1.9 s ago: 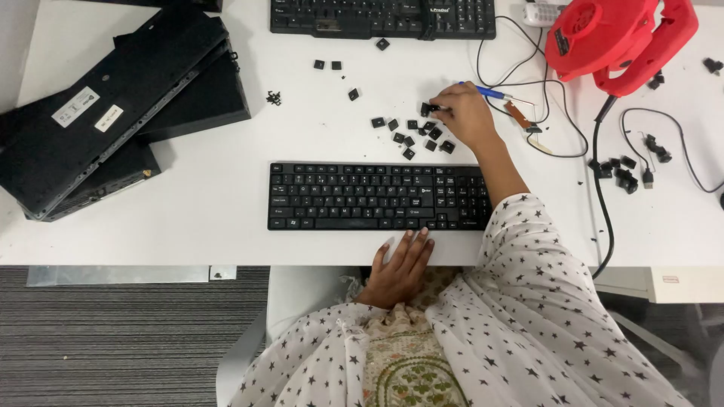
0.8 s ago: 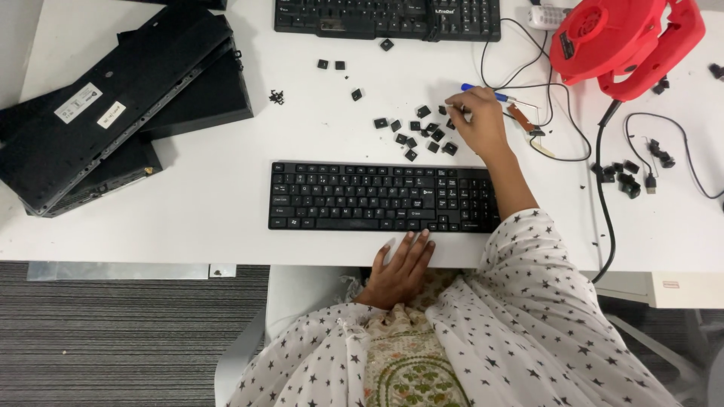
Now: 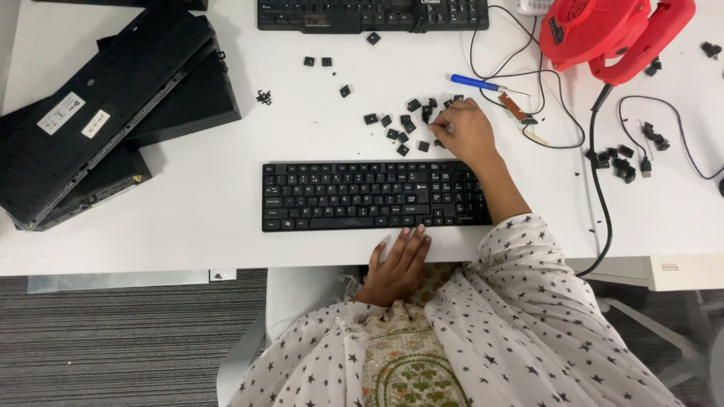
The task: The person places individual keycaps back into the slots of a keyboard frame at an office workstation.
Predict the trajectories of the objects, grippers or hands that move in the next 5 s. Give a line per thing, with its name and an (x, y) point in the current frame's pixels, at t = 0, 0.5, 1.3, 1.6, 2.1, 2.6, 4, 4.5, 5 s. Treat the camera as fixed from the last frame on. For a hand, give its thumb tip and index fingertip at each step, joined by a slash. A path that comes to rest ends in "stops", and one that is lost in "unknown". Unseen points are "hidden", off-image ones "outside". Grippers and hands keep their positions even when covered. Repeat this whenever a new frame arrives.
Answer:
right hand: (435, 130)/(438, 126) (460, 163)/(455, 148) (449, 191)/(447, 172) (449, 192)/(447, 173) (448, 191)/(445, 173) (452, 191)/(447, 171) (446, 196)/(447, 172) stops

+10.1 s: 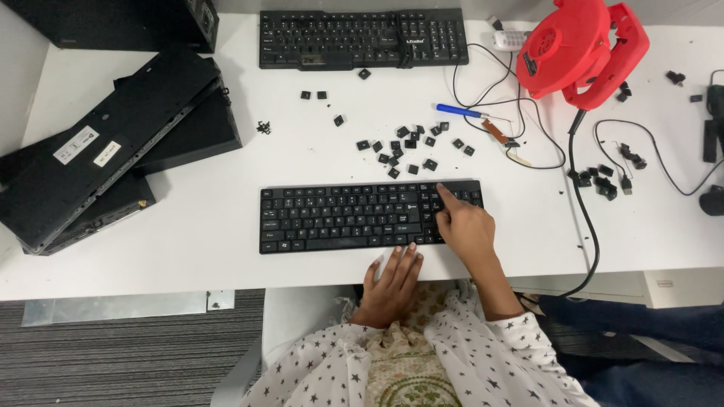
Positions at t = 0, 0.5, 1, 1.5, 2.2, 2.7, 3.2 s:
right hand: (445, 211)/(441, 185) (449, 201)/(444, 183) (470, 219)/(458, 215) (466, 217)/(456, 212) (464, 218)/(457, 217) (438, 239)/(435, 240) (452, 237)/(444, 236)

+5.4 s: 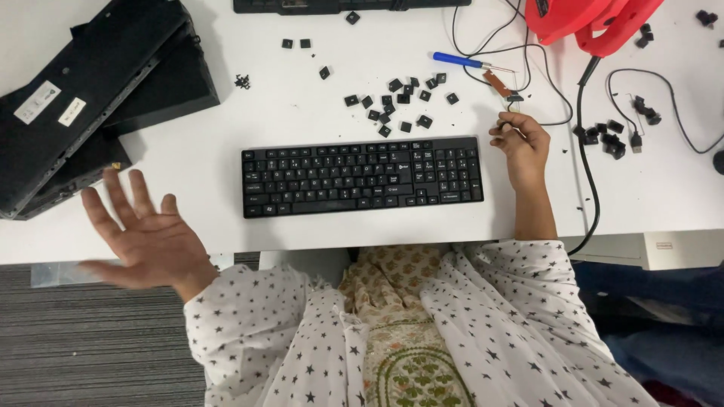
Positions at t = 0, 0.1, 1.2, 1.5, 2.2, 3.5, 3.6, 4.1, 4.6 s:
black keycap: (505, 128) (504, 128) (464, 122) (456, 117) stops
left hand: (112, 247)/(99, 193) (188, 199)/(140, 196) (270, 187)/(254, 179) (226, 194)/(216, 184) (222, 193)/(216, 183) (222, 193)/(220, 185) (222, 194)/(219, 186) (319, 189)/(304, 172) (409, 219)/(387, 177)
right hand: (507, 128)/(501, 118) (507, 127)/(502, 117) (461, 132)/(469, 118) (461, 133)/(463, 114) (490, 140)/(495, 124) (418, 184)/(412, 176) (414, 182)/(411, 175) (404, 184)/(404, 181) (414, 189)/(410, 171)

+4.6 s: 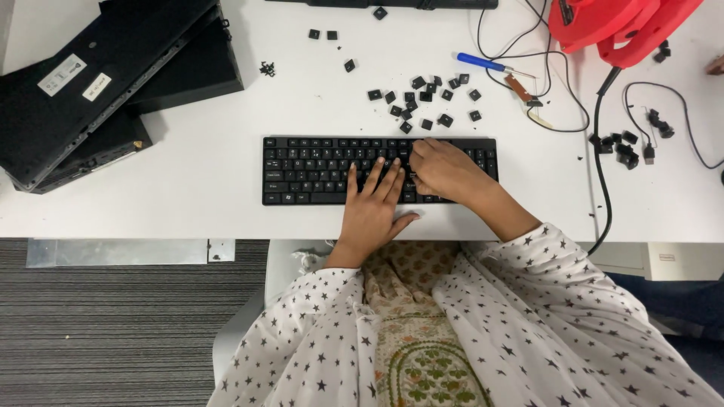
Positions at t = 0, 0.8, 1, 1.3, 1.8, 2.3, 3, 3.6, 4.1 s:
left hand: (419, 215)/(400, 172) (417, 215)/(399, 172) (417, 214)/(398, 173) (416, 214)/(398, 174) (417, 213)/(398, 173) (416, 213)/(397, 173) (406, 201)/(374, 165) (406, 201)/(371, 166) (403, 199)/(367, 166)
right hand: (425, 186)/(422, 167) (415, 185)/(418, 174) (421, 180)/(421, 173) (457, 142)/(454, 134) (446, 144)/(446, 136) (447, 143)/(447, 138) (453, 136)/(451, 132) (425, 121)/(428, 114) (404, 128)/(410, 122)

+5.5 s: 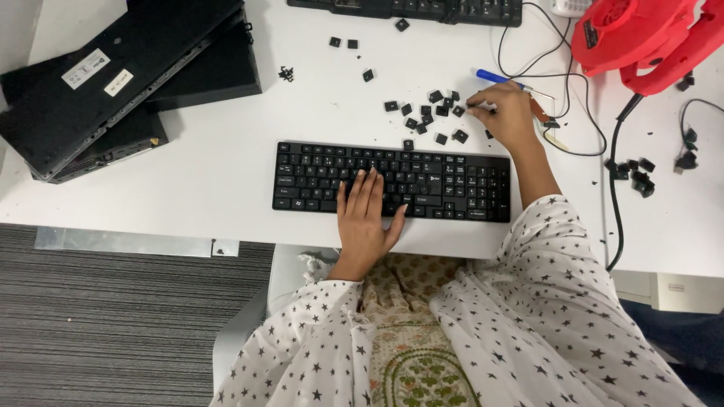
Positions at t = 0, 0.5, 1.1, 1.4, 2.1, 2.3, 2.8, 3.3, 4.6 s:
black keyboard: (391, 182) (391, 182) (391, 182) (391, 182) (391, 182) (391, 182) (391, 182) (391, 182) (394, 165)
left hand: (401, 205)/(378, 177) (409, 212)/(393, 180) (418, 219)/(405, 188) (417, 220)/(403, 188) (417, 219)/(404, 188) (416, 219)/(403, 188) (416, 218)/(401, 186) (315, 173)/(284, 160) (261, 154)/(269, 143)
right hand: (467, 114)/(469, 100) (452, 148)/(456, 142) (433, 195)/(432, 189) (427, 194)/(428, 187) (436, 205)/(424, 193) (435, 204)/(426, 190) (643, 174)/(569, 196) (506, 175)/(515, 172) (530, 155)/(516, 153)

